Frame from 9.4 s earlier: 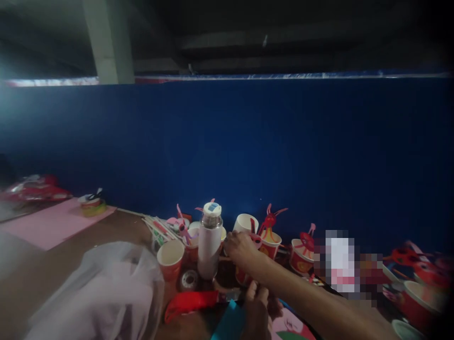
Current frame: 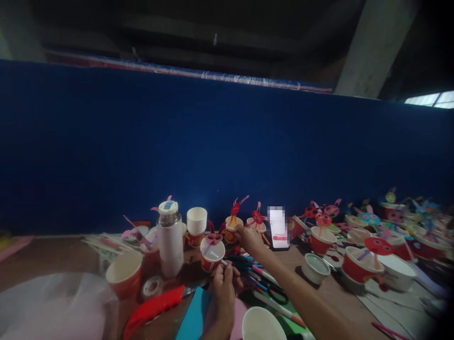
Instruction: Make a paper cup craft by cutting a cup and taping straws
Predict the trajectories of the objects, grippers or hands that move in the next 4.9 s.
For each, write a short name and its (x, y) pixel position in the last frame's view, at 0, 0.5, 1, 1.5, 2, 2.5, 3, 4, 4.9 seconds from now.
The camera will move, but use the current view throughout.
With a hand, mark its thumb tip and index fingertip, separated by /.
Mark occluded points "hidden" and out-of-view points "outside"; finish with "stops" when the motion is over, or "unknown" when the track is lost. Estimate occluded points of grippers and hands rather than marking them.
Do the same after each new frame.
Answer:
paper cup with pink rabbit face and straws: (212, 254) (207, 255) (209, 256) (209, 255) (209, 262) (204, 273) (194, 298) (179, 310) (194, 294)
paper cup with red long-eared rabbit: (233, 230) (221, 228) (221, 230) stops
white glue stick: hidden hidden hidden hidden hidden hidden (292, 319) outside outside
left hand: (231, 262)/(232, 267) (226, 265)/(227, 261) (229, 264)/(230, 262) (230, 264)/(229, 262) (235, 263)/(236, 271) (239, 276)/(235, 286) (236, 303)/(233, 312) (228, 331)/(232, 329) (228, 331)/(233, 328)
right hand: (237, 233)/(238, 232) (222, 229)/(226, 231) (222, 232)/(226, 233) (232, 234)/(230, 226) (255, 256)/(250, 257) (268, 303)/(258, 283) (281, 300)/(267, 268) outside/(247, 331) outside

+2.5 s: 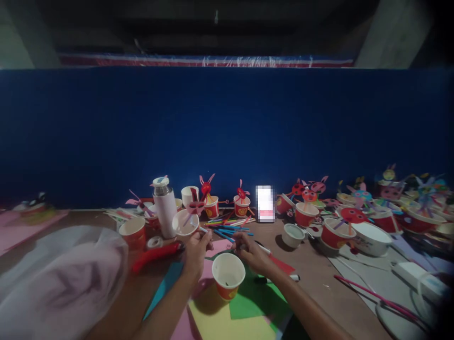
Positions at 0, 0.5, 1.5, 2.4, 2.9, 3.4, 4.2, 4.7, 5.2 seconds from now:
paper cup with pink rabbit face and straws: (186, 228) (173, 243) (151, 250) (161, 243) (152, 251) (158, 254) (170, 253) (171, 249) (168, 248)
white glue stick: hidden (247, 257) (202, 270) (201, 276) (209, 240) (194, 255) (208, 265) (207, 268) (215, 255)
left hand: (213, 231)/(211, 238) (205, 244)/(203, 251) (193, 255)/(198, 257) (194, 256)/(200, 258) (183, 249)/(185, 249) (190, 253)/(194, 250) (206, 267)/(205, 274) (201, 253)/(205, 256) (201, 246)/(201, 254)
right hand: (237, 252)/(232, 239) (240, 244)/(235, 225) (209, 262)/(207, 257) (206, 279)/(196, 272) (218, 247)/(219, 239) (199, 271)/(204, 270) (208, 252)/(211, 265) (214, 249)/(218, 259) (223, 239)/(223, 246)

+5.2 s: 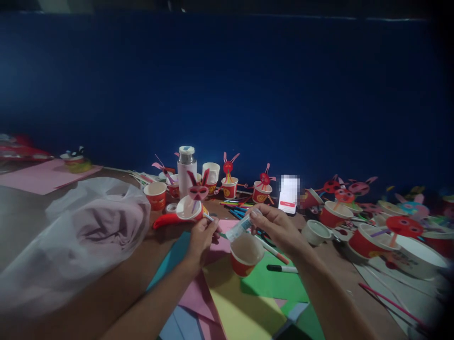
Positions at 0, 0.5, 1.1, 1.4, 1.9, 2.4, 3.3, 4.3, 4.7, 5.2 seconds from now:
paper cup with pink rabbit face and straws: (191, 211) (211, 196) (213, 198) stops
white glue stick: (239, 228) (250, 224) (246, 225) (247, 230) (249, 231) (244, 234) (236, 244) (238, 233) (234, 240) (187, 230)
left hand: (220, 218)/(218, 225) (235, 205)/(233, 212) (234, 206)/(234, 213) (233, 205)/(234, 214) (229, 205)/(232, 211) (224, 215)/(224, 215) (235, 237)/(238, 258) (244, 235)/(235, 244) (235, 242)/(226, 249) (195, 226)/(200, 242)
right hand: (251, 213)/(248, 221) (263, 208)/(260, 219) (257, 210)/(254, 219) (260, 214)/(254, 219) (261, 216)/(253, 221) (256, 221)/(251, 229) (248, 240)/(238, 234) (243, 231)/(250, 246) (235, 242)/(244, 250) (281, 246)/(285, 247)

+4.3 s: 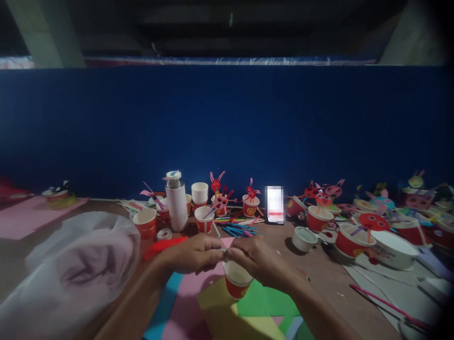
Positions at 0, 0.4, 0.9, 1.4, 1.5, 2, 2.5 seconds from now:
white glue stick: (224, 253) (222, 261) (175, 258) (192, 256) (193, 254) (209, 273) (221, 273)
left hand: (228, 255)/(222, 266) (222, 263)/(215, 272) (183, 253)/(190, 268) (191, 258)/(198, 258) (192, 256)/(201, 254) (211, 280)/(215, 270) (218, 286)/(224, 262)
right hand: (228, 251)/(237, 264) (221, 263)/(233, 270) (264, 260)/(270, 260) (285, 250)/(282, 246) (286, 252)/(283, 247) (270, 257)/(265, 252) (215, 285)/(212, 275)

